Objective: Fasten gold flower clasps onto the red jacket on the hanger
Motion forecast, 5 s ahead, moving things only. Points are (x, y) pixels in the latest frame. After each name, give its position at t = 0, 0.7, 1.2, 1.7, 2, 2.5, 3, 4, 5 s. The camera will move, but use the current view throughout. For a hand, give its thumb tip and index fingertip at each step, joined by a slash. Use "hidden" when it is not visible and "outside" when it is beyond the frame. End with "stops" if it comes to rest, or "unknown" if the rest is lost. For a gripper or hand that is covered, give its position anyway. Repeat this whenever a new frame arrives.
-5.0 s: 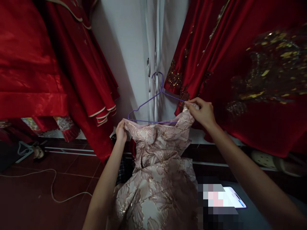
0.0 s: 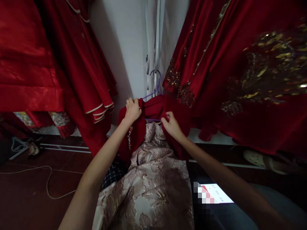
red jacket with gold flower clasps: (156, 114) (155, 118) (154, 120) stops
left hand: (138, 108)/(139, 102) (153, 124)/(154, 119) (151, 126)/(149, 124) (151, 128)/(154, 124) (153, 128)/(154, 124) (155, 128)/(154, 125) (154, 128)/(156, 126) (153, 127)/(154, 124) (155, 132)/(156, 125)
right hand: (162, 119)/(163, 115) (157, 120)/(159, 117) (155, 125)/(155, 121) (157, 124)/(153, 121) (157, 123)/(153, 120) (156, 125)/(153, 118) (157, 126)/(152, 118) (155, 125)/(152, 118) (163, 140)/(165, 133)

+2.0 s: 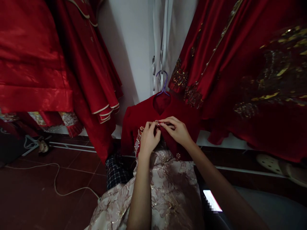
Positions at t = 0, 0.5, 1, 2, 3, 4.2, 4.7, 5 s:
left hand: (159, 130)/(160, 126) (161, 129)/(160, 127) (160, 129)/(162, 127) (159, 128)/(160, 125) (161, 133)/(162, 126) (141, 132)/(142, 128) (144, 132)/(143, 129) (145, 132)/(143, 128)
right hand: (163, 125)/(159, 121) (163, 127)/(159, 119) (163, 128)/(158, 120) (161, 126)/(158, 120) (170, 142)/(171, 135) (146, 133)/(147, 129) stops

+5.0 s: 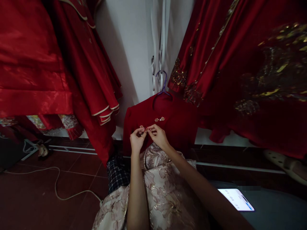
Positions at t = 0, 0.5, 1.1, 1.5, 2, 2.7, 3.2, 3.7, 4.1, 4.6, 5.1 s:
left hand: (146, 132)/(144, 129) (144, 133)/(143, 130) (143, 145)/(144, 139) (146, 144)/(143, 135) (143, 148)/(138, 136) (141, 139)/(141, 139) (141, 141)/(139, 139) (155, 143)/(153, 138) (156, 145)/(154, 142) (156, 143)/(156, 141) (152, 146)/(150, 141)
right hand: (149, 131)/(148, 130) (148, 130)/(147, 129) (165, 136)/(164, 136) (163, 142)/(162, 139) (160, 148)/(161, 146) (159, 143)/(159, 142) (160, 141)/(159, 140) (159, 140)/(158, 138) (158, 141)/(157, 138) (159, 141)/(157, 138) (160, 144)/(160, 135)

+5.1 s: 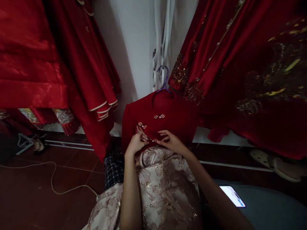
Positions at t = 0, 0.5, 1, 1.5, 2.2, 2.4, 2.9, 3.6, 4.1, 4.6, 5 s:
pink floral brocade dress: (161, 179) (161, 179) (161, 179) (161, 179) (161, 179) (161, 179) (161, 179) (161, 179) (161, 179) (161, 179) (163, 171)
red jacket with gold flower clasps: (160, 121) (159, 122) (159, 121) (160, 121) (160, 121) (160, 121) (159, 121) (162, 121) (163, 120) (163, 106) (164, 112)
left hand: (150, 144)/(148, 139) (151, 145)/(154, 141) (151, 142)/(151, 142) (155, 141)/(151, 139) (142, 127)/(145, 125) (143, 128)/(145, 125) (144, 128)/(145, 126) (163, 118)/(160, 116) (157, 114)/(156, 112) (131, 111)/(131, 104) (123, 108)/(123, 108)
right hand: (159, 142)/(159, 133) (158, 140)/(157, 136) (156, 143)/(156, 139) (157, 140)/(156, 138) (161, 141)/(161, 143) (160, 142)/(161, 143) (161, 142)/(160, 144) (165, 145)/(163, 146) (168, 113)/(165, 111) (175, 107)/(185, 107) (184, 109)/(193, 114)

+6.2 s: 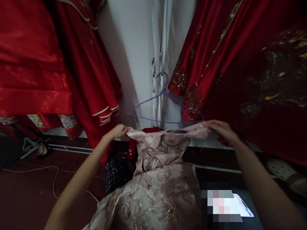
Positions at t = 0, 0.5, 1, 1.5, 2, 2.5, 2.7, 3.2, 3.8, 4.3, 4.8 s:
left hand: (131, 129)/(129, 133) (170, 125)/(172, 122) (164, 130)/(169, 126) (169, 130)/(174, 129) (141, 130)/(127, 125) (144, 125)/(140, 119) (144, 128)/(141, 121) (127, 120)/(126, 120) (129, 119)/(129, 119) (126, 121)/(127, 120) (131, 115)/(130, 115)
right hand: (205, 124)/(203, 124) (191, 125)/(190, 124) (206, 123)/(207, 122) (199, 111)/(199, 110) (191, 110)/(190, 111) (193, 108)/(194, 111) (193, 108)/(193, 110) (194, 107)/(190, 103) stops

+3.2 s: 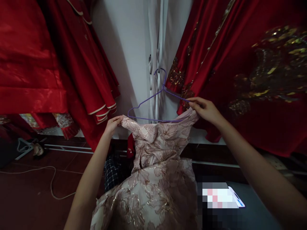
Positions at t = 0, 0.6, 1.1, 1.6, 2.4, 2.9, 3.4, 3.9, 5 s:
red jacket with gold flower clasps: (131, 147) (131, 147) (131, 147) (131, 147) (131, 150) (119, 132) (134, 128) (132, 128) (151, 115)
left hand: (124, 118)/(124, 118) (126, 117)/(126, 117) (124, 119)/(124, 119) (128, 113)/(127, 113) (135, 143)/(133, 141) (124, 108)/(123, 110) (143, 102)/(141, 103) (143, 98)/(142, 103) (145, 105)/(144, 108)
right hand: (190, 105)/(186, 100) (190, 104)/(186, 101) (190, 104)/(186, 101) (189, 105)/(186, 101) (186, 107)/(184, 103) (187, 106)/(184, 103) (184, 104)/(183, 107) (159, 113)/(158, 115) (189, 100)/(187, 97)

